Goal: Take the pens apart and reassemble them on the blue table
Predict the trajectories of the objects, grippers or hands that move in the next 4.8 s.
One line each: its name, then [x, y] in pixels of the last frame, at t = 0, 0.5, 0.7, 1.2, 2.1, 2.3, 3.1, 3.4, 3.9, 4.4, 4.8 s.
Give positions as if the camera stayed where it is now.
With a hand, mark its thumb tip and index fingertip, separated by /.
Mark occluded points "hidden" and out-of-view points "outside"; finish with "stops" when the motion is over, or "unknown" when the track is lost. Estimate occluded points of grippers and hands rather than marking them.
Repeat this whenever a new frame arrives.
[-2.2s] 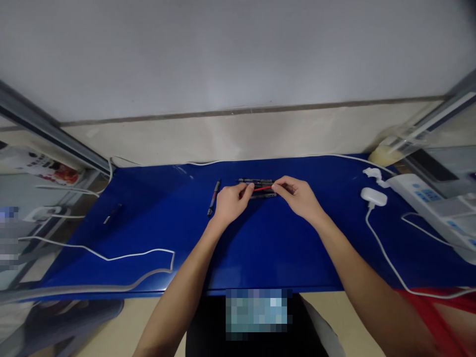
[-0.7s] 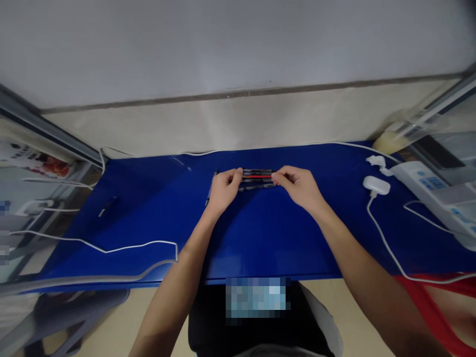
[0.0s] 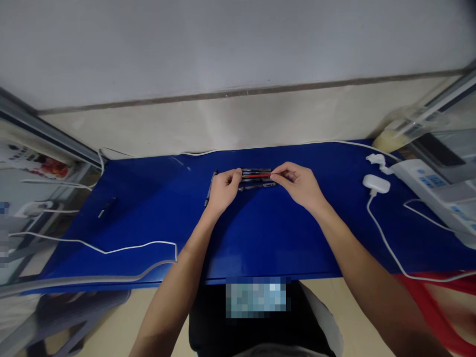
black and grey retractable pen: [259, 185] [259, 185] [259, 185] [259, 185] [269, 179] [273, 174] [273, 171] [275, 170] [270, 172] [265, 182] [264, 181]
left hand: [240, 169]/[234, 187] [241, 170]/[234, 187] [242, 170]/[234, 187] [244, 171]/[235, 188] [260, 183]/[250, 189] [258, 181]/[249, 186] [256, 179]/[249, 184] [257, 179]/[249, 185] [258, 180]/[251, 184] [261, 186]/[260, 187] [261, 185]/[257, 188]
right hand: [271, 175]/[273, 177] [273, 172]/[274, 183] [272, 175]/[273, 175] [274, 171]/[274, 182] [273, 171]/[270, 184] [281, 175]/[283, 171] [283, 166]/[282, 164] [285, 164]/[283, 162] [279, 169]/[277, 166] [268, 178]/[271, 187] [267, 178]/[273, 191]

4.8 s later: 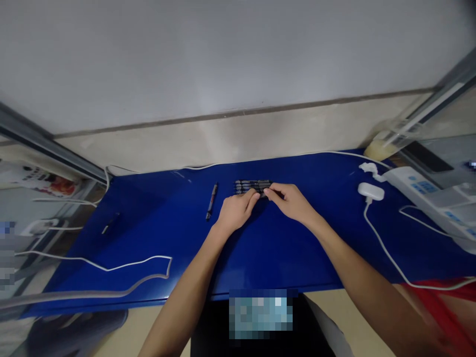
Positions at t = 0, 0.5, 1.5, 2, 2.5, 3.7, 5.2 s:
black and grey retractable pen: [263, 192] [263, 196] [259, 185] [289, 189] [303, 180] stops
left hand: [260, 197]/[256, 199] [264, 202]/[262, 201] [251, 185]/[252, 188] [272, 199]/[272, 206] unknown
right hand: [265, 190]/[271, 202] [264, 190]/[275, 205] [269, 188]/[265, 183] [301, 161]/[293, 170] [326, 155]/[320, 176] [342, 151]/[329, 177] [336, 155]/[328, 174]

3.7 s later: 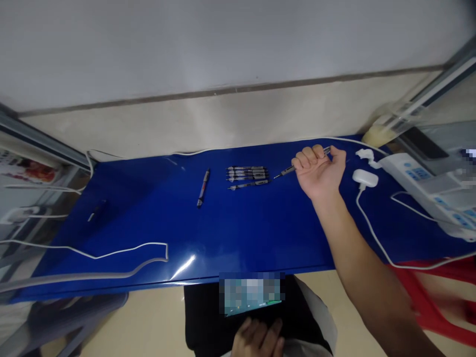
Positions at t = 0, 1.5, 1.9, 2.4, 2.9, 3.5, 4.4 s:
right hand: [341, 132]/[325, 161] [335, 139]/[325, 159] [335, 137]/[326, 160] [334, 136]/[324, 160] [334, 137]/[325, 161] [359, 139]/[330, 160] [344, 139]/[330, 162]

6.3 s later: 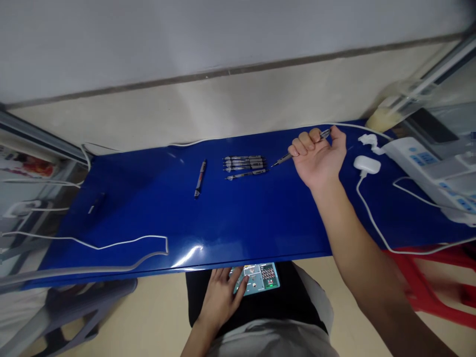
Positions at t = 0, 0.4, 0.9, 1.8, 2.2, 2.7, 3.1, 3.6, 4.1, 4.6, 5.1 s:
black and grey retractable pen: [300, 149] [300, 151] [300, 150] [300, 150] [298, 152] [299, 151] [299, 151] [297, 153] [299, 151] [298, 152] [290, 156]
left hand: [244, 278]/[246, 266] [255, 287]/[259, 264] [224, 283]/[227, 268] [220, 286]/[225, 271] [218, 287]/[223, 270] [220, 286]/[224, 271] [225, 286]/[230, 270] [253, 284]/[257, 262] [251, 283]/[255, 262] [233, 290]/[242, 270] [235, 236]/[243, 226]
right hand: [337, 117]/[324, 143] [335, 118]/[323, 144] [335, 117]/[322, 143] [334, 118]/[322, 143] [332, 120]/[321, 144] [332, 121]/[320, 143] [331, 121]/[320, 144] [330, 120]/[320, 145] [335, 119]/[320, 143] [332, 119]/[319, 144] [318, 123]/[310, 148]

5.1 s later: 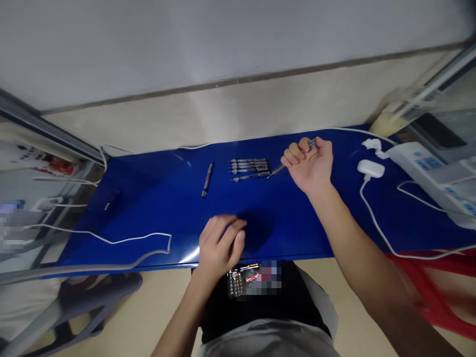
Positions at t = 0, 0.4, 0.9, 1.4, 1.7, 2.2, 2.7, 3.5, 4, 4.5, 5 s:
black and grey retractable pen: [292, 160] [282, 158] [253, 152] [208, 174] [205, 165] [202, 165] stops
left hand: [239, 234]/[247, 225] [248, 165]/[261, 172] [258, 175]/[257, 176] [214, 155]/[219, 163] [220, 164]/[217, 164] [213, 168]/[208, 158] [210, 166]/[204, 167] [249, 180]/[246, 184] [248, 179]/[248, 180] [250, 180]/[252, 176] [247, 180]/[247, 185]
right hand: [319, 129]/[312, 152] [304, 138]/[299, 158] [295, 139]/[276, 155] [246, 185]/[244, 188] [260, 179]/[261, 177] [261, 177]/[259, 177] [260, 177]/[259, 178] [257, 178]/[253, 180] [255, 176]/[255, 172] [256, 174]/[249, 172] [259, 172]/[253, 176]

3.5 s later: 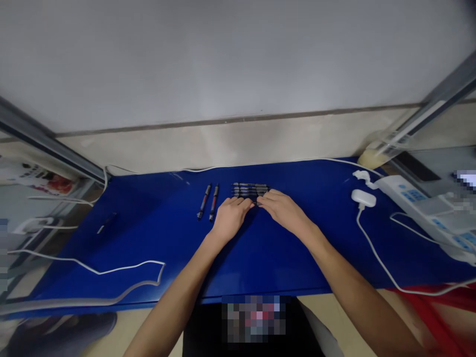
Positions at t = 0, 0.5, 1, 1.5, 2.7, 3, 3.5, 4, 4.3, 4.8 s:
left hand: [251, 205]/[248, 209] [250, 205]/[250, 206] [253, 206]/[254, 201] [251, 206]/[250, 210] [249, 204]/[246, 207] [237, 195]/[233, 211] [235, 195]/[229, 211] stops
right hand: [260, 205]/[255, 206] [258, 203]/[258, 198] [259, 201]/[253, 198] [263, 199]/[257, 203] [263, 193]/[267, 207] [264, 195]/[263, 198] [264, 197]/[264, 202] [264, 196]/[265, 204] [264, 194]/[266, 205] [263, 197]/[264, 199]

